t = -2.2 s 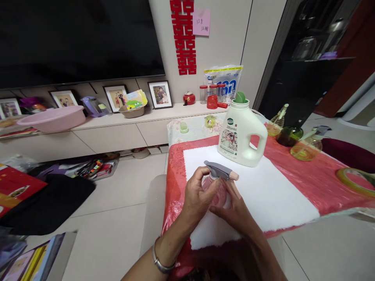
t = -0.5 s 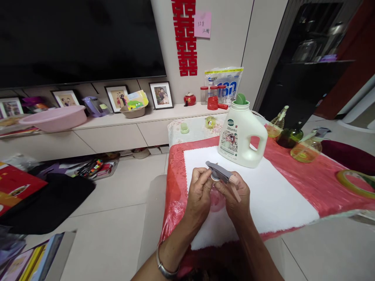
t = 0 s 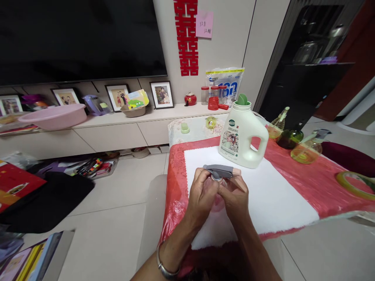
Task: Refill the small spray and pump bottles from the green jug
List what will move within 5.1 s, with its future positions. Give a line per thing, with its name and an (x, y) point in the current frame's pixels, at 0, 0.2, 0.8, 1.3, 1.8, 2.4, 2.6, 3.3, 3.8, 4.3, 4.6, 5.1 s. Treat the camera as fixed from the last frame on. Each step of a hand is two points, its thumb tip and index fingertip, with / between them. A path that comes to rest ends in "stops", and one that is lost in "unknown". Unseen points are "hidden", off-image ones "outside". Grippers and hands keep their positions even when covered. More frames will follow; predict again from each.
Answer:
pink spray bottle with grey trigger head: (217, 192) (217, 192) (218, 191) (219, 192) (218, 192) (217, 193) (217, 193) (218, 187) (225, 187) (224, 190) (223, 187) (223, 186)
left hand: (216, 180)/(220, 178) (225, 180)/(218, 172) (221, 179)/(220, 175) (219, 179)/(213, 177) (213, 177)/(215, 176) (211, 177)/(216, 178) (209, 176)/(216, 180) (224, 199)/(212, 173) (221, 203)/(223, 183) (212, 192)/(225, 189) (216, 196)/(222, 186) (216, 196)/(222, 185)
right hand: (213, 182)/(218, 171) (214, 183)/(219, 172) (224, 179)/(218, 168) (221, 179)/(214, 170) (217, 182)/(216, 171) (216, 182)/(215, 171) (213, 184)/(216, 172) (220, 178)/(224, 167) (244, 160)/(232, 155) (238, 163)/(227, 159) (233, 161)/(227, 158) (237, 161)/(225, 156)

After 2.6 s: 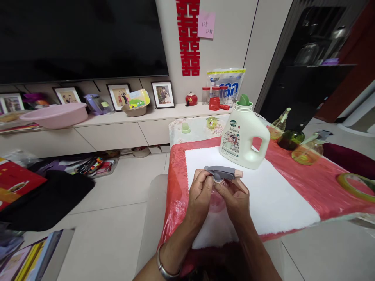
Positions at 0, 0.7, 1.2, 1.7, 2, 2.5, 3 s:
pink spray bottle with grey trigger head: (218, 193) (219, 187) (226, 187) (225, 190) (224, 187) stops
left hand: (210, 176)/(217, 181) (225, 199)/(213, 173) (222, 203)/(224, 183) (213, 192)/(226, 189) (217, 196)/(223, 186) (217, 196)/(223, 185) (219, 198)/(223, 185)
right hand: (214, 184)/(217, 172) (221, 178)/(225, 167) (246, 160)/(233, 156) (239, 163)/(228, 160) (235, 161)/(229, 158) (239, 161)/(227, 157) (236, 163)/(230, 155)

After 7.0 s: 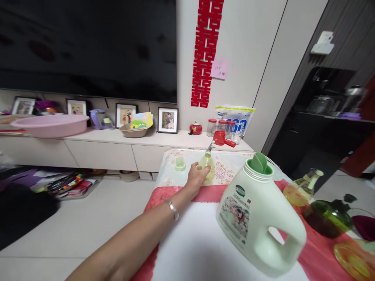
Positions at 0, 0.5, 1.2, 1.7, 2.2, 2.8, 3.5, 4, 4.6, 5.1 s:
ribbed pale yellow bottle: (206, 168) (201, 231) (203, 247) (211, 263) outside outside (215, 268) (218, 265) (212, 246) (207, 241)
grey and pale green spray head with tube: (210, 148) (207, 177) (220, 206) (232, 212) (237, 215) (237, 210) (235, 213) (246, 200) outside outside
left hand: (209, 166)/(199, 162) (205, 250)/(189, 212) (219, 271)/(198, 221) outside/(212, 237) outside/(223, 266) outside/(222, 261) outside/(214, 235) outside/(215, 236) outside/(206, 224) (219, 272)/(202, 222)

